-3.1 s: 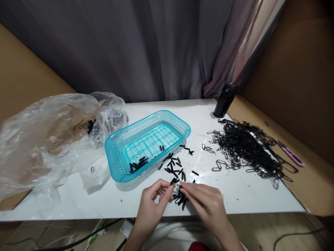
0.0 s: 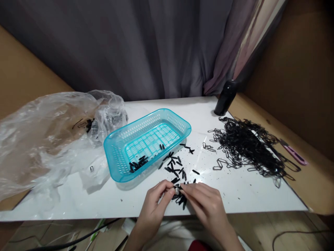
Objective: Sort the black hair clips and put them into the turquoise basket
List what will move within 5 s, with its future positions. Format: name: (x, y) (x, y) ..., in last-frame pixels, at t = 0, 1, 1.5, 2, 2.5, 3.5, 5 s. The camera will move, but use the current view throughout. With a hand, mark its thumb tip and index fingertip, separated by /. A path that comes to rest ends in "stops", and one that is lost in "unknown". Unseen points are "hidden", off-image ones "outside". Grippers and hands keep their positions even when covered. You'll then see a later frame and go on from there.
black hair clip: (175, 186) (173, 185) (174, 184) (174, 184) (174, 183) (177, 183) (141, 170)
left hand: (174, 187)/(173, 198) (170, 185)/(169, 196) (172, 187)/(172, 195) (171, 185)/(170, 194) (172, 185)/(171, 191) (173, 186)/(176, 189) (140, 179)/(141, 178)

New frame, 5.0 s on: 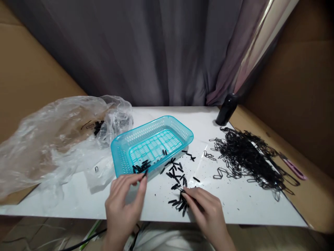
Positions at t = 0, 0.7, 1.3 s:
small metal nail clipper: (184, 193) (184, 195) (192, 198)
left hand: (144, 181)/(145, 180) (163, 182)/(166, 181) (170, 176)/(171, 179)

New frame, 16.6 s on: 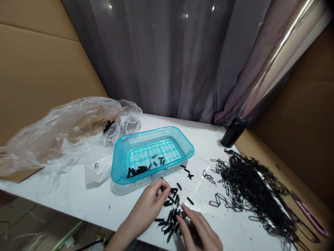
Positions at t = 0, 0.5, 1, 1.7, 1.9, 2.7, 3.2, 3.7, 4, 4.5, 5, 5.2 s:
black hair clip: (163, 189) (161, 188) (139, 170) hidden hidden hidden hidden hidden hidden hidden hidden hidden
black hair clip: hidden hidden (161, 190) (162, 190) (159, 191) hidden hidden (152, 191) (150, 187) (141, 169) hidden hidden
left hand: (170, 186)/(169, 193) (169, 186)/(168, 194) (143, 172)/(143, 171) (165, 192)/(167, 186) (165, 189)/(169, 188) (166, 190)/(165, 194) (153, 187)/(156, 185) (160, 190)/(160, 195) (158, 186)/(158, 194) (139, 178)/(140, 174) (160, 185)/(166, 177) (159, 185)/(164, 184)

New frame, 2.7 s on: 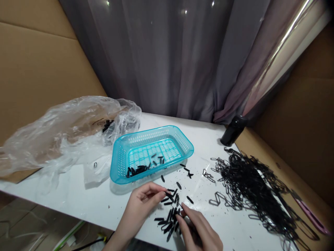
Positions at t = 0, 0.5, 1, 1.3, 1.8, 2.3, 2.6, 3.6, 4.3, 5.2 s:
black hair clip: hidden hidden (152, 190) (150, 187) (139, 169) hidden hidden hidden hidden hidden
black hair clip: (163, 178) (163, 178) (163, 178) (163, 178) (163, 178) (163, 181) (163, 184) (165, 191) (170, 196) (168, 199)
left hand: (165, 190)/(164, 193) (152, 187)/(155, 185) (159, 190)/(160, 194) (158, 186)/(157, 194) (138, 178)/(139, 174) (159, 185)/(166, 176) (159, 184)/(163, 183) (162, 192)/(163, 192) (170, 196)/(162, 197) (170, 202)/(155, 208)

